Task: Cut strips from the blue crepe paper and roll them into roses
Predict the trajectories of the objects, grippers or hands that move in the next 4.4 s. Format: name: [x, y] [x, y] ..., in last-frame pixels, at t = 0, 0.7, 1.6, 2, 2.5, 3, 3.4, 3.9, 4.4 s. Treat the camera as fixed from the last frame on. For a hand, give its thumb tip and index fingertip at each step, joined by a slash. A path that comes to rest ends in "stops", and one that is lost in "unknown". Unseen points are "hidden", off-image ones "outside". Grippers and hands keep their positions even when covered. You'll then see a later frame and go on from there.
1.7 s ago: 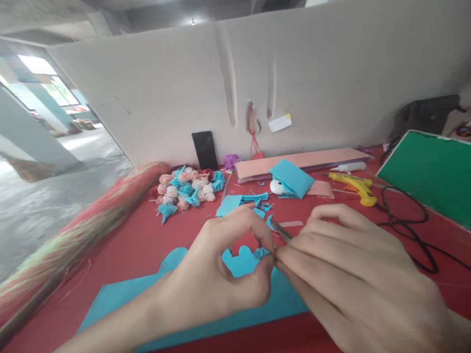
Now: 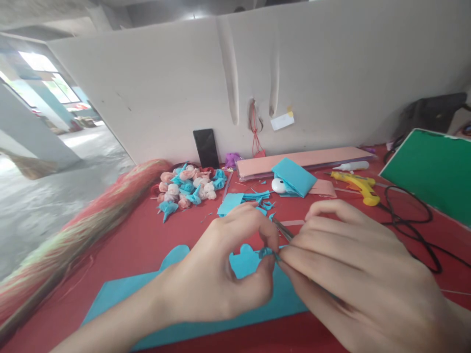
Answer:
blue crepe paper rose: [266, 253] [268, 246] [265, 248] [262, 258] [261, 263] [268, 273] [270, 275] [274, 266] [298, 265]
left hand: [263, 262]/[279, 260] [263, 251]/[274, 249] [262, 257]/[274, 257] [261, 264]/[274, 267] [259, 271]/[278, 283] [262, 280]/[282, 285] [261, 281]/[285, 290] [263, 270]/[284, 248] [279, 269]/[288, 286]
right hand: [294, 249]/[286, 273] [303, 247]/[292, 265] [295, 251]/[285, 267] [293, 257]/[286, 275] [294, 261]/[287, 283] [287, 255]/[285, 282] [295, 262]/[287, 282] [304, 262]/[295, 283] [300, 250]/[280, 249]

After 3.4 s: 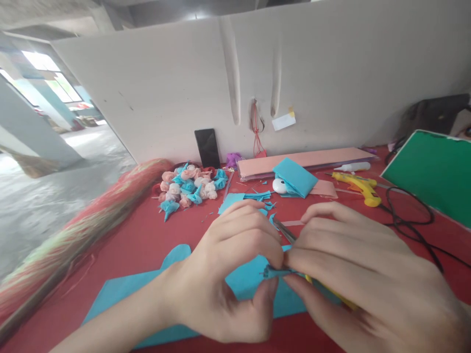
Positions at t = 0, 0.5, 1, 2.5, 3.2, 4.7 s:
blue crepe paper rose: [273, 273] [277, 264] [302, 262] [289, 261] [288, 258] [284, 248]
left hand: [264, 278]/[289, 286] [265, 268]/[288, 246] [282, 266]/[292, 282] [278, 265]/[278, 280] [280, 264]/[279, 271] [270, 256]/[275, 256]
right hand: [298, 259]/[290, 280] [308, 259]/[298, 280] [304, 247]/[284, 247] [305, 249]/[280, 248] [308, 248]/[279, 246] [301, 241]/[282, 246]

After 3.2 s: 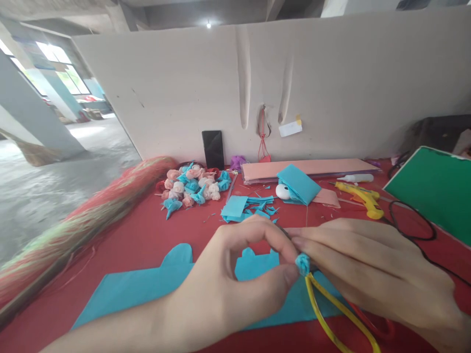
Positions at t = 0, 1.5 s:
blue crepe paper rose: [302, 264] [300, 253]
left hand: [296, 268]/[296, 275] [285, 260]/[293, 260]

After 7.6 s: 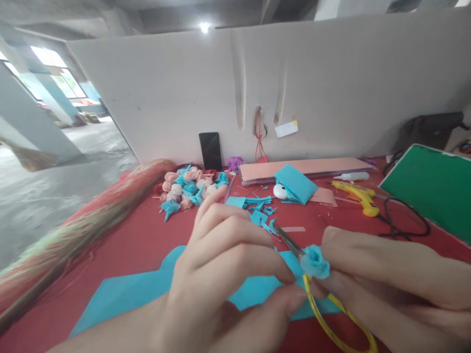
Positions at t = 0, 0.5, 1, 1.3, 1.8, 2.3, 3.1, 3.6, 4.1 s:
blue crepe paper rose: [315, 263] [312, 263] [293, 264] [295, 281] [307, 302] [305, 316] [306, 325] [313, 322] [312, 322]
right hand: [304, 269]/[310, 270] [337, 258]/[316, 272] [331, 254]/[304, 265] [323, 255]/[298, 275] [315, 279]/[301, 301] [312, 286]/[305, 314] [312, 294]/[311, 326] [318, 294]/[315, 326] [318, 301]/[333, 335]

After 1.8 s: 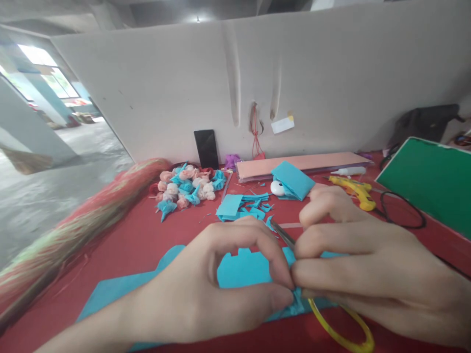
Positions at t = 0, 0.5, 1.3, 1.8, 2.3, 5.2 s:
blue crepe paper rose: [297, 302] [296, 316] [298, 325] [304, 322] [303, 321] [297, 295]
left hand: [294, 297]/[295, 306] [289, 310]/[285, 316] [292, 316]/[289, 323] [298, 299]/[289, 322] [299, 319]/[299, 325] [290, 294]/[292, 305]
right hand: [306, 277]/[292, 301] [304, 285]/[296, 313] [304, 293]/[303, 325] [310, 292]/[307, 326] [310, 300]/[326, 334] [350, 285]/[259, 306]

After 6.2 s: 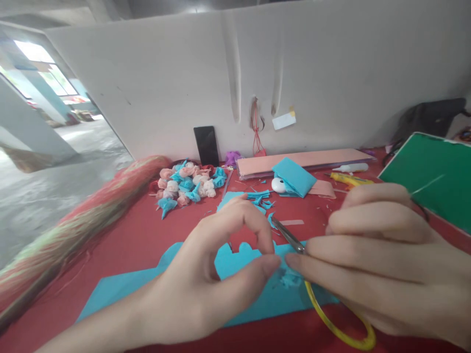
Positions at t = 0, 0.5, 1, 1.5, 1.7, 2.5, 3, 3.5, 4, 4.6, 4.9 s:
blue crepe paper rose: [291, 275] [298, 290] [297, 298] [286, 256] [285, 257] [271, 256] [268, 254] [268, 260] [271, 268] [275, 265] [276, 262]
left hand: [271, 258]/[270, 264] [295, 286]/[303, 298] [295, 286]/[292, 301] [288, 281]/[295, 241] [278, 269]/[300, 242] [266, 262]/[294, 255] [265, 253]/[280, 261] [264, 261]/[279, 266] [261, 276]/[283, 278] [261, 275]/[284, 272] [260, 270]/[282, 268]
right hand: [316, 260]/[292, 271] [298, 270]/[303, 298] [291, 290]/[301, 315] [285, 252]/[296, 274] [294, 248]/[298, 276] [341, 264]/[300, 289] [331, 262]/[295, 280] [325, 254]/[298, 288] [312, 260]/[298, 296] [291, 254]/[294, 286] [287, 254]/[297, 290]

